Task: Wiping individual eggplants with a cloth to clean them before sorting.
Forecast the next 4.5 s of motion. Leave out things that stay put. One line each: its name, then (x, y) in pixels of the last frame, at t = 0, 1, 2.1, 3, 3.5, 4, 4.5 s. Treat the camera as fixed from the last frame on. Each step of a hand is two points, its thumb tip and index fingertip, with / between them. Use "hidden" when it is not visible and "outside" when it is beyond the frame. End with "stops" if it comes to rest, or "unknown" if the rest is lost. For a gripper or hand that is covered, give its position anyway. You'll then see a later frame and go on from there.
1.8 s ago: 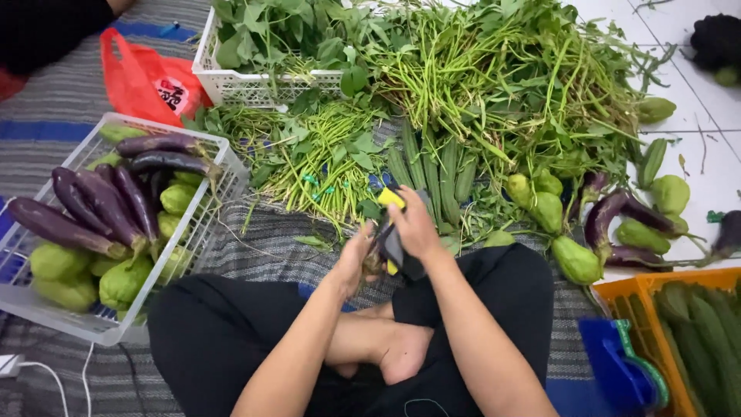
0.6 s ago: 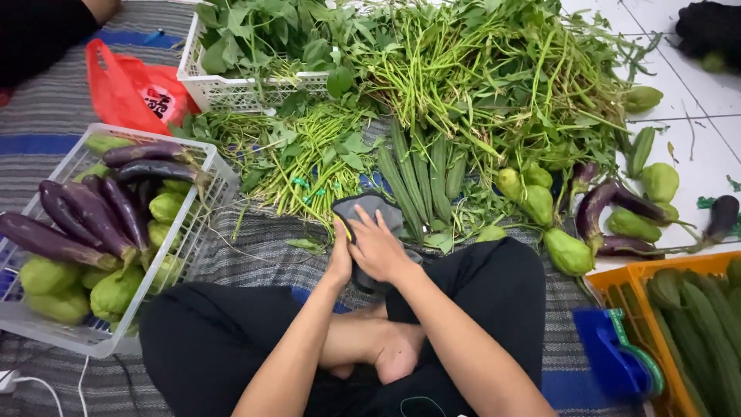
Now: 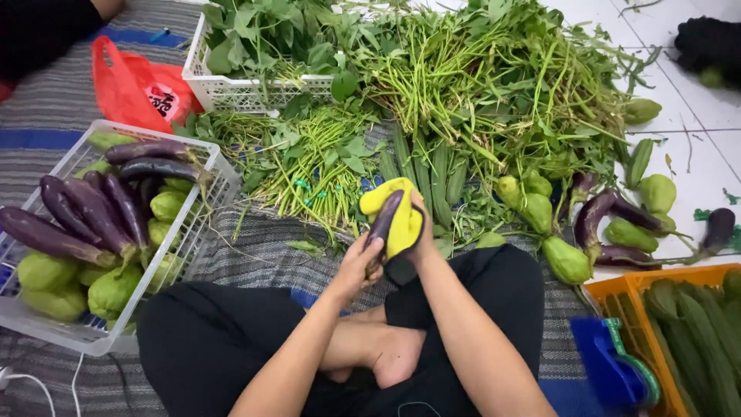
yellow and grey cloth: (399, 226) (367, 251) (361, 251) (369, 244) (404, 240) (398, 231) (381, 242)
slender purple eggplant: (382, 226) (353, 222) (348, 212) (368, 233) (382, 248) (377, 223) (359, 211)
left hand: (376, 237)/(383, 237) (352, 222)/(369, 226) (360, 243)/(363, 241) (377, 268)/(371, 248) (382, 275)/(378, 236) (374, 246)/(367, 227) (359, 228)/(362, 224)
right hand: (416, 193)/(400, 197) (359, 235)/(356, 222) (352, 248)/(354, 215) (358, 244)/(356, 233) (401, 201)/(400, 212) (417, 202)/(403, 198) (393, 208)/(380, 208)

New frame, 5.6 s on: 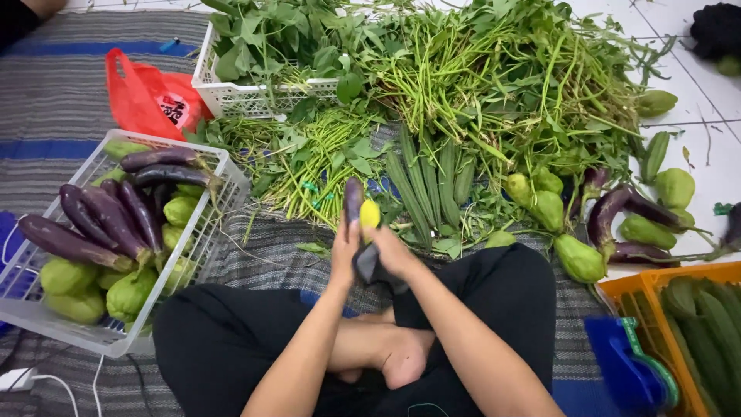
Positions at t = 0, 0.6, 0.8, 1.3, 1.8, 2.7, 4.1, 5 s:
yellow and grey cloth: (369, 241) (384, 233) (363, 247) (373, 239) (379, 242) (360, 240) (403, 235) (395, 243)
slender purple eggplant: (352, 208) (365, 209) (336, 207) (355, 209) (349, 214) (345, 209) (385, 242) (350, 206)
left hand: (358, 221)/(348, 209) (365, 224)/(355, 210) (343, 219)/(332, 208) (356, 224)/(352, 213) (349, 223)/(346, 215) (347, 226)/(347, 216) (373, 237)/(379, 263) (351, 219)/(343, 204)
right hand: (358, 228)/(362, 229) (389, 213)/(382, 215) (350, 239)/(354, 234) (370, 229)/(371, 235) (381, 214)/(381, 221) (347, 244)/(357, 214) (396, 192)/(400, 203) (394, 204)/(409, 206)

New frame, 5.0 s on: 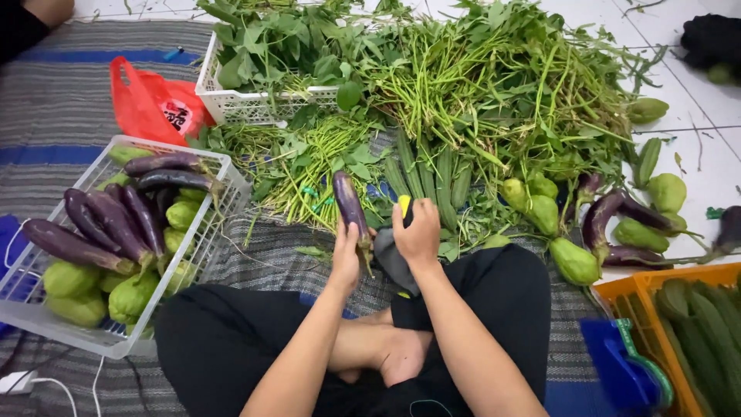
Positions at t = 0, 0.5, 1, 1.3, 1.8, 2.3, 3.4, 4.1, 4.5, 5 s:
yellow and grey cloth: (395, 246) (394, 259) (394, 259) (394, 259) (394, 259) (394, 259) (400, 256) (399, 258) (389, 251) (369, 251)
slender purple eggplant: (351, 208) (376, 202) (405, 184) (498, 142) (577, 193) (604, 198) (607, 213) stops
left hand: (351, 222)/(343, 208) (384, 242)/(364, 210) (377, 250)/(388, 244) (381, 254)/(391, 250) (383, 259)/(388, 254) (381, 261)/(385, 256) (380, 253)/(372, 233) (390, 255)/(377, 236) (372, 238)/(360, 229) (295, 208)/(284, 201)
right hand: (393, 207)/(408, 209) (374, 216)/(373, 205) (408, 189)/(403, 186) (487, 154)/(493, 152) (562, 205)/(588, 197) (586, 211)/(612, 207) (502, 173)/(527, 149) (389, 225)/(394, 219) (385, 223)/(388, 220) (379, 247)/(378, 242)

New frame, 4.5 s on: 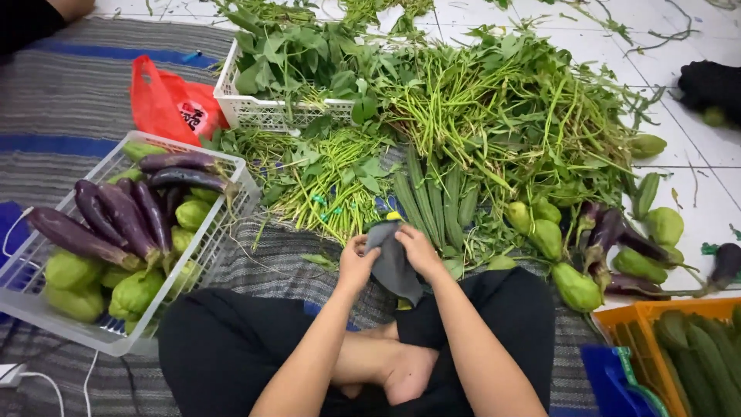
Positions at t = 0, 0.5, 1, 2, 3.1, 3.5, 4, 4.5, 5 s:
yellow and grey cloth: (395, 261) (374, 260) (381, 270) (374, 270) (370, 239) (375, 243) (401, 245) (402, 254) (414, 231)
mottled purple eggplant: (127, 220) (127, 220) (109, 211) (191, 155) (323, 217) (317, 234) (320, 227) (329, 228) (334, 228)
left hand: (379, 248)/(368, 238) (307, 214)/(296, 207) (160, 210)/(136, 214) (215, 163)/(195, 168) (345, 222)/(336, 225) (334, 231)/(329, 237) (343, 233)/(334, 234) (342, 231)/(341, 236) (333, 224)/(344, 234)
right hand: (393, 234)/(395, 231) (385, 256)/(383, 252) (383, 259)/(385, 256) (369, 244)/(379, 248) (364, 265)/(374, 238) (377, 264)/(374, 248) (416, 218)/(408, 222) (419, 225)/(418, 220) (442, 212)/(432, 206)

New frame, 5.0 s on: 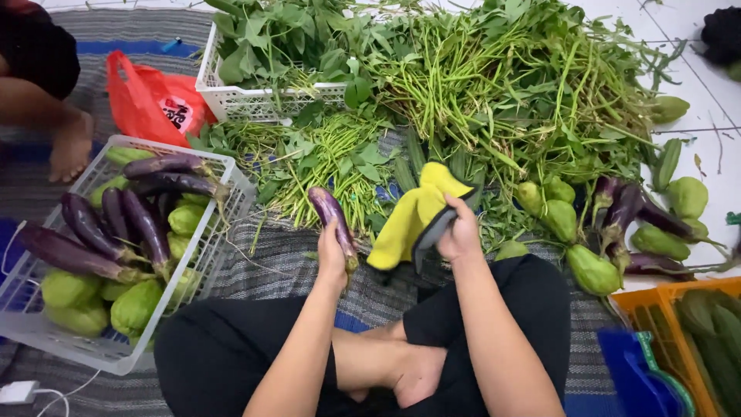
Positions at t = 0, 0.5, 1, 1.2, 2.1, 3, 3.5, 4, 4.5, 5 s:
yellow and grey cloth: (419, 218) (430, 198) (433, 202) (395, 219) (414, 186) (383, 221) (402, 196) (405, 193) (426, 207) (371, 231)
mottled purple eggplant: (332, 221) (341, 220) (346, 205) (367, 202) (390, 228) (364, 197) (379, 228) (387, 239) (417, 233) (353, 198)
left hand: (332, 217)/(344, 226) (332, 215)/(348, 226) (344, 214)/(348, 206) (364, 216)/(359, 201) (362, 225)/(388, 211) (335, 217)/(369, 213) (356, 214)/(386, 207) (392, 242)/(392, 226) (403, 256)/(407, 229) (357, 219)/(354, 213)
right hand: (448, 197)/(437, 190) (456, 203)/(450, 181) (462, 237)/(443, 203) (390, 260)/(376, 248) (393, 224)/(391, 177) (365, 267)/(362, 216) (384, 233)/(376, 195) (395, 231)/(382, 214) (452, 194)/(449, 195) (361, 254)/(355, 242)

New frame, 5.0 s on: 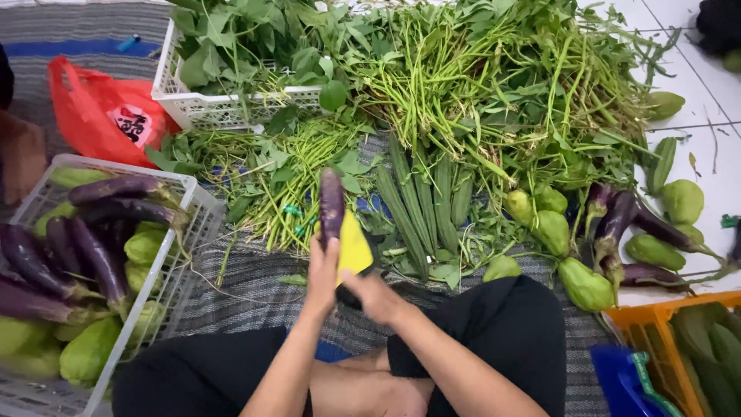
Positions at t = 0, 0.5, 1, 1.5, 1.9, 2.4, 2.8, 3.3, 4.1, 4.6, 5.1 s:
yellow and grey cloth: (352, 249) (362, 217) (372, 206) (355, 207) (378, 216) (381, 206) (354, 215) (371, 231) (346, 244) (362, 238) (350, 248)
mottled purple eggplant: (331, 213) (349, 270) (362, 263) (360, 266) (358, 269) (372, 266) (374, 264) (377, 262) (328, 213) (380, 226) (323, 217)
left hand: (336, 238)/(334, 229) (318, 245)/(357, 246) (328, 252)/(362, 241) (306, 246)/(346, 231) (323, 253)/(367, 248) (347, 260)/(374, 256) (305, 251)/(332, 236) (389, 290)/(382, 252) (336, 246)/(324, 227) (374, 255)/(359, 229) (338, 237)/(328, 236)
right hand: (342, 276)/(335, 261) (351, 249)/(350, 210) (364, 225)/(367, 190) (336, 251)/(328, 226) (364, 236)/(361, 208) (372, 224)/(369, 213) (339, 270)/(334, 232) (377, 217)/(386, 233) (323, 250)/(322, 247) (408, 206)/(383, 201) (337, 254)/(328, 244)

